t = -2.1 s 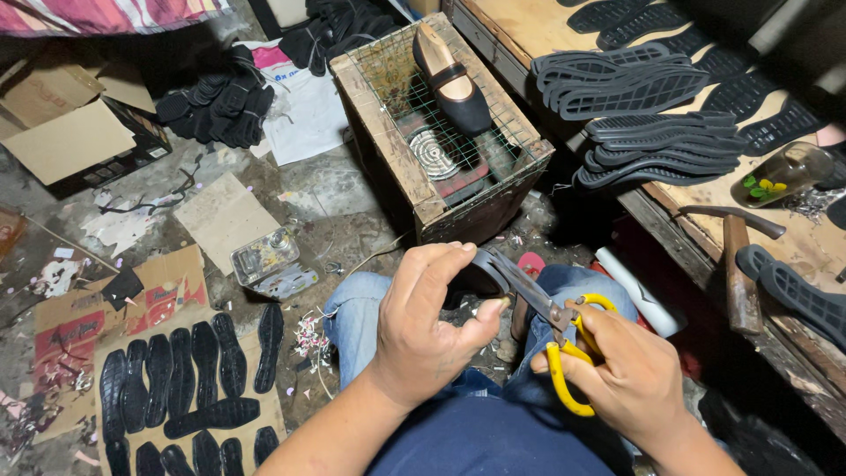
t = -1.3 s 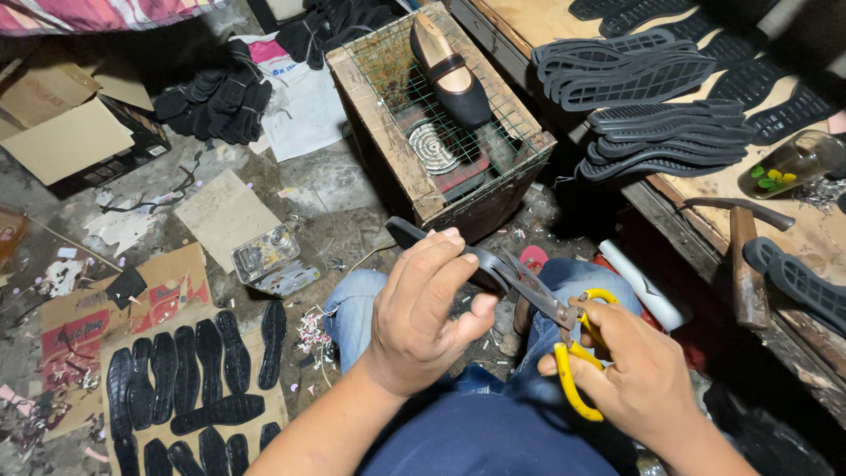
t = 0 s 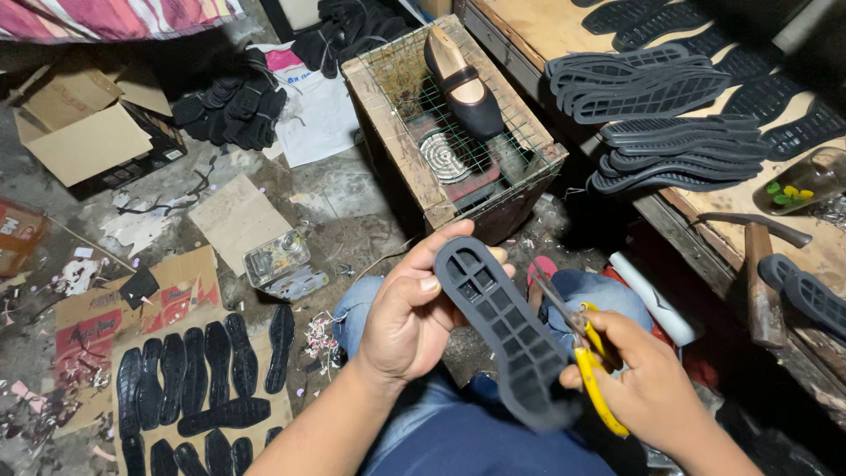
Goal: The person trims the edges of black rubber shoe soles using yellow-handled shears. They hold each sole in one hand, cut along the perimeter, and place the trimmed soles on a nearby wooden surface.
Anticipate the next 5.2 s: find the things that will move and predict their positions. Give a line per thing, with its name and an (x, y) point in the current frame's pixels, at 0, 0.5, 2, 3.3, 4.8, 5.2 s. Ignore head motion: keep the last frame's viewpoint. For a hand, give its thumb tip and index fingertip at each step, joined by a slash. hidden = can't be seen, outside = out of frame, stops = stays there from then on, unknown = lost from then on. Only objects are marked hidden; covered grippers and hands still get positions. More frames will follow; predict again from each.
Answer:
black rubber shoe sole: (505, 331) (512, 320) (499, 331) (459, 354) (441, 373) (486, 340)
yellow-handled shears: (582, 333) (575, 324) (576, 318) (580, 321) (600, 327) (572, 321)
left hand: (434, 283)/(470, 227) (452, 291)/(478, 240) (453, 282)/(488, 249) (456, 281)/(501, 273) (461, 289)/(499, 289) (452, 289)/(495, 266)
right hand: (588, 369)/(579, 326) (568, 360)/(586, 319) (573, 354)/(594, 312) (576, 362)/(603, 310) (595, 369)/(620, 319) (565, 360)/(590, 313)

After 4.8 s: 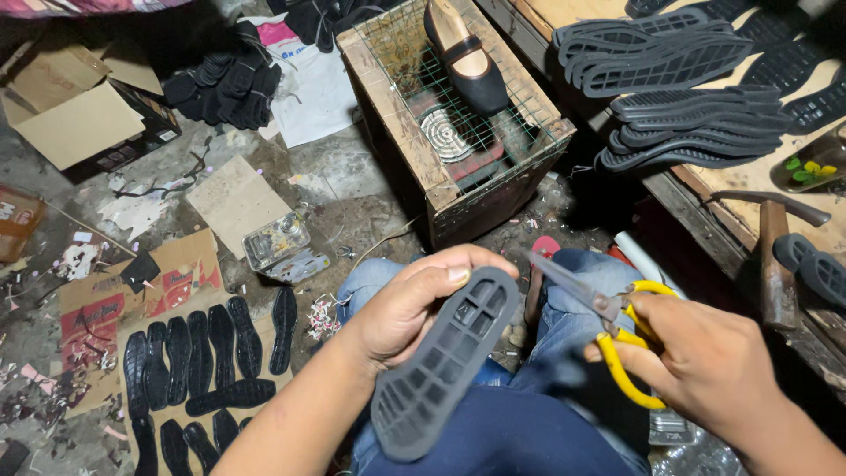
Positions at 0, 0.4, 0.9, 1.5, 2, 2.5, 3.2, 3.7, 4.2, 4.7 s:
black rubber shoe sole: (446, 360) (492, 326) (501, 326) (477, 335) (469, 338) (484, 342) (457, 279) (390, 271) (392, 268) (395, 262)
yellow-handled shears: (608, 311) (580, 304) (580, 309) (589, 303) (586, 311) (621, 296) (609, 270) (583, 300) (578, 305) (596, 306)
left hand: (466, 274)/(505, 273) (456, 274)/(501, 249) (454, 276)/(499, 249) (454, 268)/(504, 255) (455, 272)/(508, 258) (492, 274)/(519, 271) (487, 320)/(461, 234) (424, 302)/(389, 223) (420, 300)/(394, 221) (412, 291)/(398, 214)
right hand: (603, 352)/(629, 302) (572, 343)/(599, 297) (574, 347)/(599, 308) (583, 346)/(611, 292) (580, 352)/(607, 301) (596, 339)/(596, 297) (583, 310)/(571, 285) (573, 340)/(602, 293) (572, 350)/(600, 297) (591, 355)/(613, 302)

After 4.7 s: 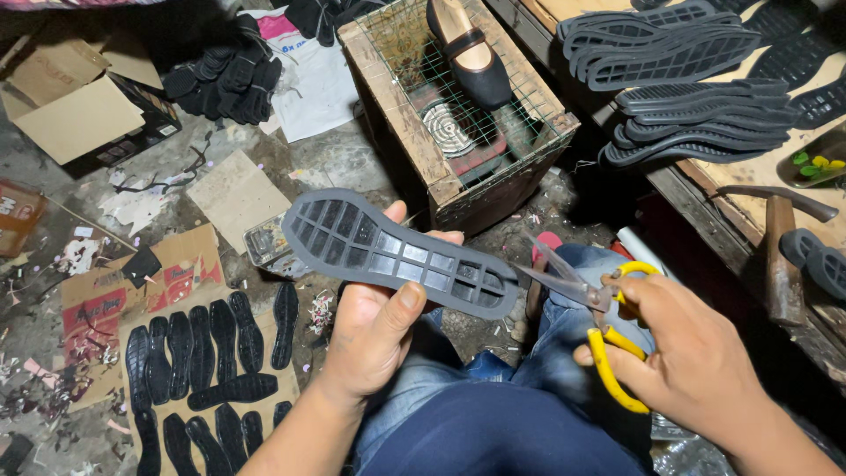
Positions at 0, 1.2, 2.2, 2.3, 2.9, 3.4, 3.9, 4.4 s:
black rubber shoe sole: (398, 257) (413, 261) (440, 272) (442, 275) (453, 282) (448, 277) (440, 271) (447, 273)
yellow-handled shears: (600, 301) (582, 313) (581, 316) (582, 318) (573, 317) (574, 322) (575, 312) (567, 313)
left hand: (415, 286)/(401, 208) (428, 292)/(417, 215) (459, 307)/(454, 233) (458, 307)/(455, 233) (482, 332)/(471, 247) (484, 334)/(470, 246) (452, 289)/(460, 253) (455, 284)/(469, 260)
right hand: (595, 351)/(618, 297) (589, 356)/(605, 307) (587, 359)/(604, 306) (586, 361)/(604, 309) (581, 362)/(595, 305) (574, 369)/(591, 318) (573, 357)/(590, 302) (572, 353)/(587, 306)

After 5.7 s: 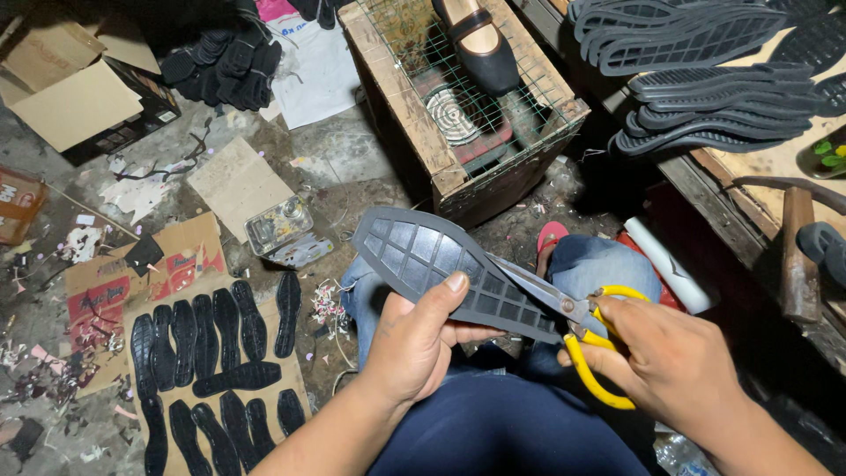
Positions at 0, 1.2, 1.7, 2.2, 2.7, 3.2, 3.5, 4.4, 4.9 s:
black rubber shoe sole: (456, 275) (473, 284) (478, 285) (489, 294) (489, 296) (499, 309) (502, 310) (508, 312) (513, 317)
yellow-handled shears: (576, 311) (573, 302) (576, 303) (571, 302) (579, 310) (572, 301) (571, 299) (580, 294) (584, 294)
left hand: (455, 278)/(478, 267) (466, 282)/(505, 271) (472, 283)/(511, 276) (485, 294)/(520, 290) (479, 298)/(509, 291) (462, 283)/(495, 277) (471, 288)/(501, 289) (486, 290)/(517, 284) (493, 295)/(525, 290)
right hand: (577, 352)/(598, 307) (574, 344)/(597, 293) (580, 344)/(599, 298) (577, 345)/(597, 293) (581, 353)/(608, 313) (576, 343)/(598, 295) (571, 343)/(597, 295) (586, 339)/(610, 290) (587, 340)/(615, 294)

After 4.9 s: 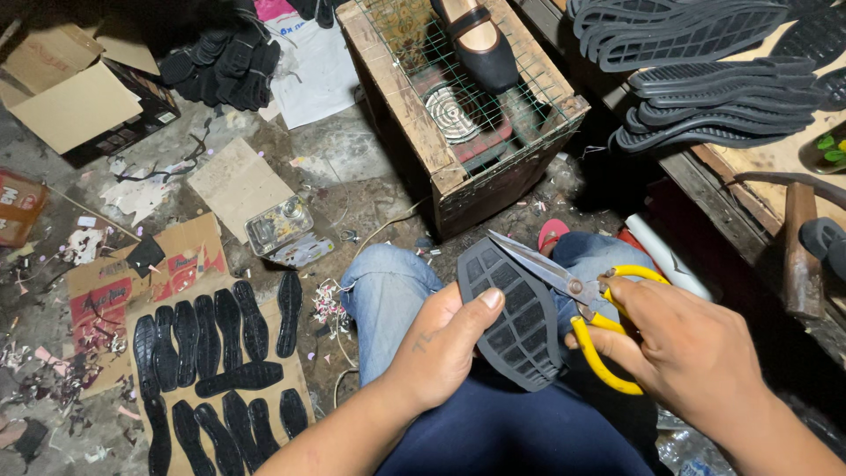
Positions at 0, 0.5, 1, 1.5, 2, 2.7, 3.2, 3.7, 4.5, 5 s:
black rubber shoe sole: (513, 316) (488, 309) (482, 316) (471, 321) (481, 333) (557, 283) (402, 295) (398, 295) (406, 282) (386, 252)
yellow-handled shears: (584, 292) (605, 283) (598, 290) (600, 308) (591, 304) (663, 257) (602, 304) (592, 312) (623, 298) (599, 295)
left hand: (492, 294)/(525, 289) (488, 284)/(494, 270) (487, 300)/(494, 280) (478, 309)/(489, 290) (488, 320)/(502, 300) (551, 402)/(550, 399) (429, 290)/(427, 235) (425, 290)/(424, 235) (457, 297)/(450, 245) (353, 192)/(413, 189)
right hand: (588, 338)/(616, 292) (598, 330)/(631, 268) (600, 336)/(631, 287) (601, 351)/(631, 302) (592, 346)/(623, 297) (595, 314)/(595, 278) (581, 357)/(614, 293) (590, 355)/(618, 304) (610, 343)/(631, 284) (595, 318)/(618, 296)

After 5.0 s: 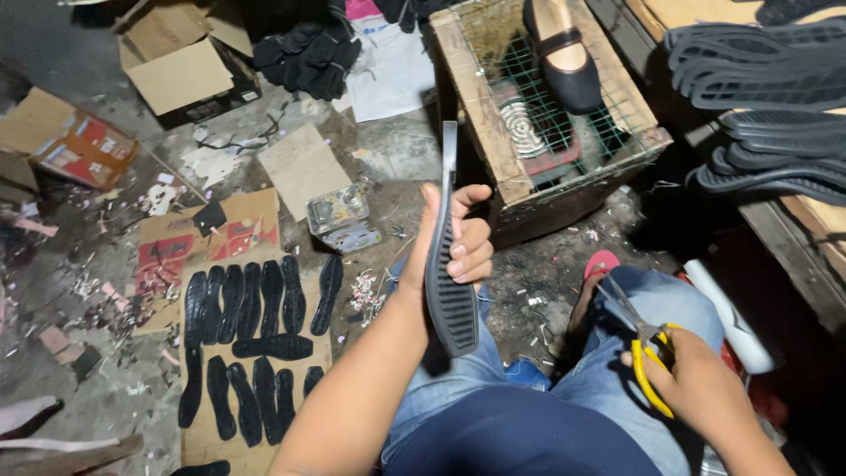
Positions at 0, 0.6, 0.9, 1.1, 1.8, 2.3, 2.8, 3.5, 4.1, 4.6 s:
black rubber shoe sole: (447, 251) (448, 255) (449, 250) (470, 242) (469, 252) (474, 255) (491, 266) (465, 252) (466, 248) (501, 259)
yellow-handled shears: (646, 335) (646, 332) (628, 337) (632, 341) (625, 350) (631, 356) (618, 345) (648, 348) (614, 356) (618, 345)
left hand: (426, 189)/(484, 195) (417, 193)/(480, 196) (416, 192)/(476, 195) (439, 204)/(468, 188) (485, 266)/(444, 191) (489, 268)/(449, 193) (505, 281)/(470, 206) (452, 213)/(495, 197) (456, 212)/(485, 191) (507, 265)/(498, 217)
right hand: (639, 358)/(668, 339) (640, 358)/(654, 336) (617, 370)/(635, 343) (619, 379)/(629, 345) (629, 394)/(639, 350) (632, 396)/(636, 358) (625, 389)/(634, 345) (649, 393)/(655, 351) (602, 408)/(612, 353) (606, 393)/(623, 345)

